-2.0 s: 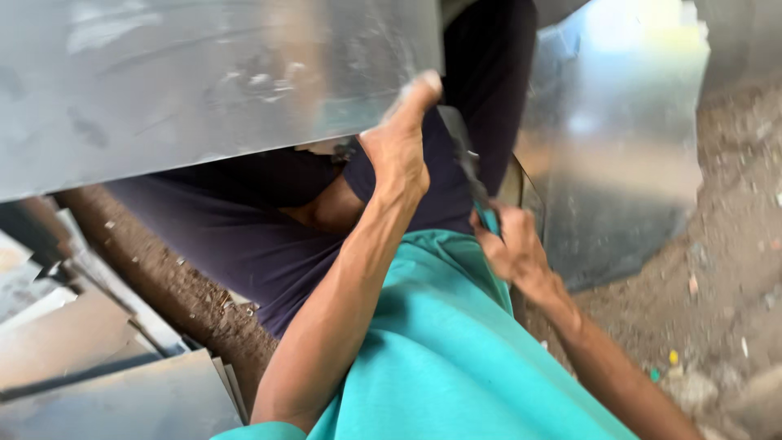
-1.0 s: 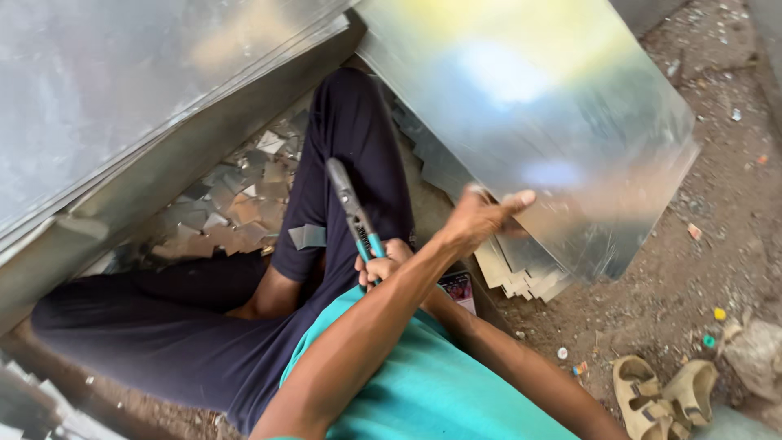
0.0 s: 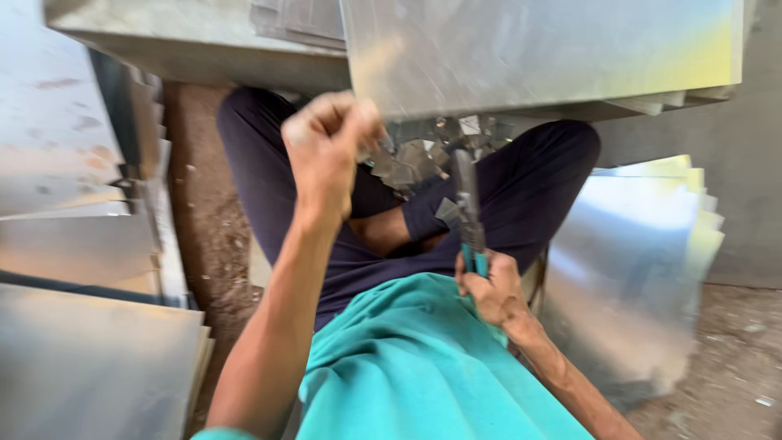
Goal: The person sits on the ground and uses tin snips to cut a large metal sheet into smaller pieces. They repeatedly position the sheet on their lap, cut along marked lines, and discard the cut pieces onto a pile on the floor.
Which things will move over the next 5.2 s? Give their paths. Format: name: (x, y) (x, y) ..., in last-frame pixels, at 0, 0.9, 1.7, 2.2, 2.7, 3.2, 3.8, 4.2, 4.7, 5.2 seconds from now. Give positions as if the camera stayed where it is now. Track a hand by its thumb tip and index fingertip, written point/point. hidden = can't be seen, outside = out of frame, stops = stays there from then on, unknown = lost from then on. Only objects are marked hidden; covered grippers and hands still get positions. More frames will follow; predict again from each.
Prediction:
tin snips with teal handles: (470, 222) (430, 185) (503, 223) (501, 209) (504, 203) (477, 230) (428, 193) (434, 187) (468, 237) (505, 219)
scribed metal sheet: (538, 51) (527, 82) (379, 86) (375, 92) (358, 79) (352, 83) (517, 112) (522, 120) (433, 119) (371, 92)
left hand: (371, 114)/(371, 112) (383, 135)/(383, 134) (497, 146)/(496, 147) (504, 152)/(501, 147) (485, 125)/(474, 132) (300, 88)/(306, 100) (396, 134)/(396, 132) (400, 141)/(399, 144) (410, 118)/(416, 143) (513, 161)/(510, 163)
right hand: (468, 278)/(460, 272) (435, 244)/(424, 235) (479, 278)/(465, 248) (482, 260)/(472, 234) (508, 254)/(505, 256) (477, 275)/(472, 275) (426, 261)/(409, 228) (433, 250)/(425, 246) (479, 285)/(464, 264) (485, 270)/(475, 239)

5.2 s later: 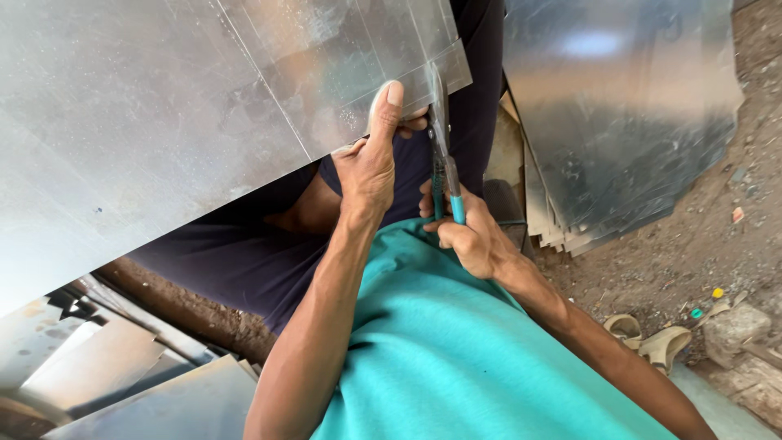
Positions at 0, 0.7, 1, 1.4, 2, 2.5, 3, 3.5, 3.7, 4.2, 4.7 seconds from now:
tin snips with teal handles: (442, 153) (464, 140) (473, 155) (478, 149) (446, 187) (358, 199) (367, 185) (431, 176) (432, 153) (430, 136) (449, 159)
scribed metal sheet: (208, 104) (195, 111) (165, 122) (173, 103) (243, 91) (325, 66) (317, 94) (128, 143) (178, 111) (189, 103) (157, 134)
left hand: (397, 99)/(405, 87) (368, 86)/(377, 88) (397, 128)/(388, 110) outside (120, 256)/(135, 252) (258, 208)/(262, 192) (234, 189)/(248, 187) (280, 147)/(305, 153) (354, 102)/(359, 94) (376, 94)/(374, 79) (368, 116)/(350, 98)
right hand: (445, 233)/(423, 193) (488, 194)/(488, 195) (473, 218)/(470, 213) (480, 215)/(476, 211) (472, 239)/(467, 238) (403, 272)/(374, 236) (411, 243)/(407, 238) (447, 243)/(423, 217) (441, 235)/(416, 204) (437, 212)/(429, 207) (460, 209)/(457, 204)

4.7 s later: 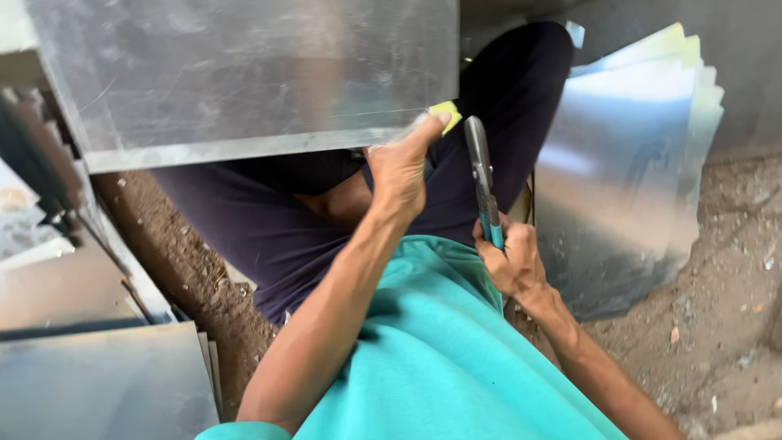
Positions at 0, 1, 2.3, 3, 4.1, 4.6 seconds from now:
tin snips with teal handles: (484, 186) (397, 175) (509, 158) (516, 191) (522, 167) (522, 185)
scribed metal sheet: (250, 73) (477, 21) (301, 45) (278, 16) (667, 150) (665, 145)
left hand: (434, 123)/(419, 107) (331, 142)/(333, 135) (495, 99)/(493, 96) (493, 125)/(469, 101) (579, 188)/(591, 175) (433, 176)/(451, 153)
right hand: (482, 232)/(478, 228) (419, 251)/(400, 222) (497, 224)/(483, 199) (524, 234)/(520, 229) (494, 235)/(484, 229) (505, 225)/(488, 219)

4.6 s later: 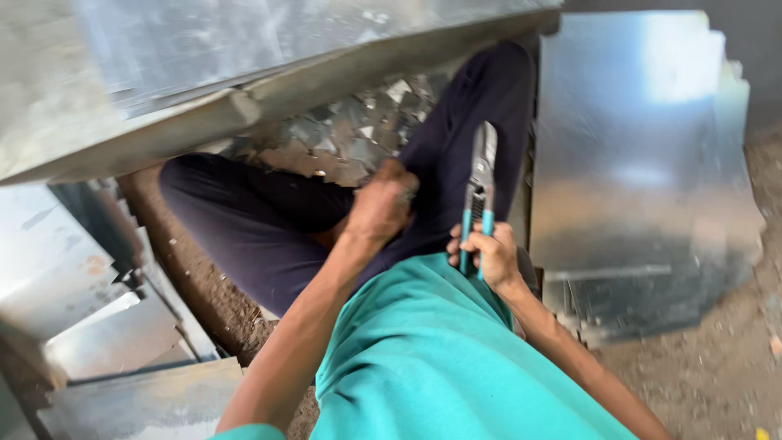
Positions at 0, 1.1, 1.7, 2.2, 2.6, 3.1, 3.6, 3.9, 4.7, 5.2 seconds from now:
tin snips with teal handles: (479, 198) (487, 169) (408, 180) (411, 214) (391, 193) (398, 192) (471, 199) (458, 180) (480, 175) (449, 198)
speckled metal sheet: (281, 34) (281, 34) (265, 28) (357, 55) (346, 81) (353, 93) (257, 125) (284, 113) (245, 130) (266, 126)
left hand: (399, 201)/(412, 178) (239, 94)/(201, 77) (136, 80)/(135, 80) (318, 168)/(322, 162) (315, 168)/(322, 162) (280, 101)/(300, 134) (396, 140)/(403, 141) (416, 131)/(422, 125) (417, 126)/(417, 119) (240, 180)/(248, 180)
right hand: (468, 239)/(454, 234) (475, 225)/(469, 220) (427, 240)/(417, 238) (431, 273)/(412, 257) (413, 265)/(393, 234) (419, 247)/(419, 248) (477, 257)/(458, 232) (456, 246)/(439, 217) (486, 227)/(481, 225) (472, 247)/(468, 250)

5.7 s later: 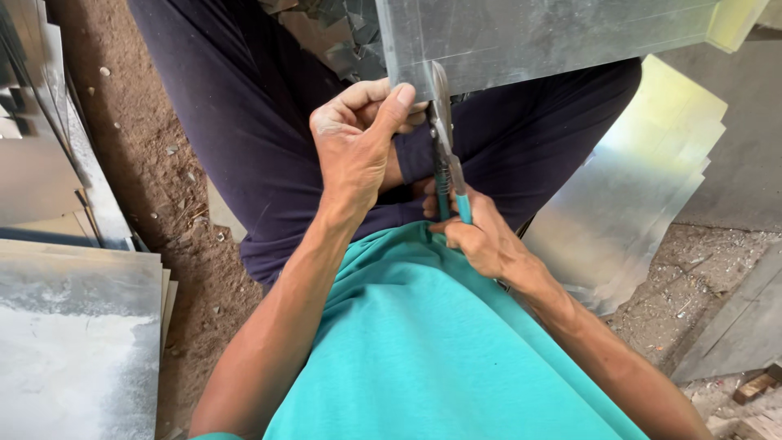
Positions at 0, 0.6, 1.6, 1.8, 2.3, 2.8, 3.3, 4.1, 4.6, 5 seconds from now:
tin snips with teal handles: (446, 149) (442, 149) (522, 168) (517, 166) (527, 196) (504, 193) (451, 171) (447, 157) (517, 190) (517, 171)
speckled metal sheet: (544, 39) (540, 48) (413, 8) (400, 5) outside (424, 10) (577, 44) (565, 52) (412, 32) (428, 36)
left hand: (406, 91)/(409, 84) outside/(385, 45) (535, 103)/(530, 101) (528, 106)/(523, 104) (537, 101)/(522, 83) (330, 30)/(334, 41) (406, 108)/(408, 100) outside/(381, 56) (527, 111)/(520, 106) (535, 116)/(528, 109)
right hand: (452, 231)/(428, 196) (449, 216)/(443, 216) (499, 226)/(487, 199) (487, 218)/(479, 210) (513, 235)/(507, 231) (489, 243)/(483, 244) (461, 246)/(433, 213) (455, 228)/(454, 229) (500, 250)/(483, 217) (496, 235)/(484, 222)

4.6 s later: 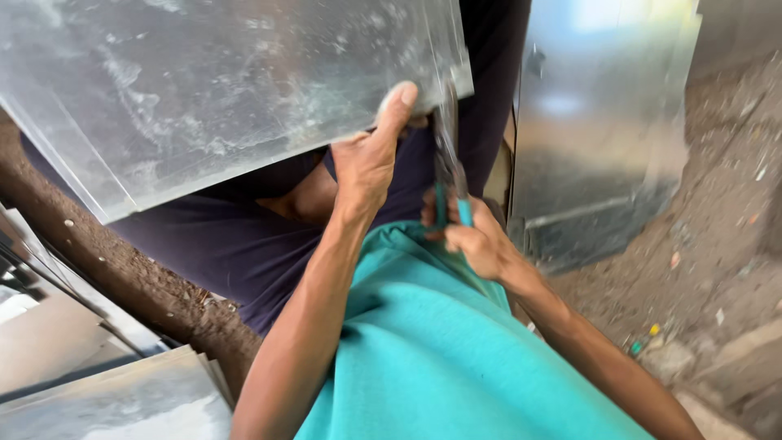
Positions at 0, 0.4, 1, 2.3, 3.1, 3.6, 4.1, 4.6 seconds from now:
tin snips with teal handles: (448, 165) (444, 142) (461, 162) (363, 160) (445, 157) (442, 130) (434, 142) (446, 165)
speckled metal sheet: (232, 79) (261, 69) (186, 88) (355, 81) (224, 68) (258, 52) (203, 46) (213, 16)
left hand: (400, 92)/(397, 86) (416, 91)/(412, 81) (400, 111)/(375, 92) (279, 151)/(280, 146) (396, 80)/(404, 77) (419, 69)/(417, 62) (374, 71)/(371, 79) (309, 104)/(297, 83)
right hand: (450, 238)/(427, 205) (445, 220)/(431, 209) (473, 213)/(467, 209) (401, 233)/(393, 226) (445, 228)/(421, 198) (441, 208)/(423, 186) (464, 198)/(469, 189) (453, 218)/(445, 215)

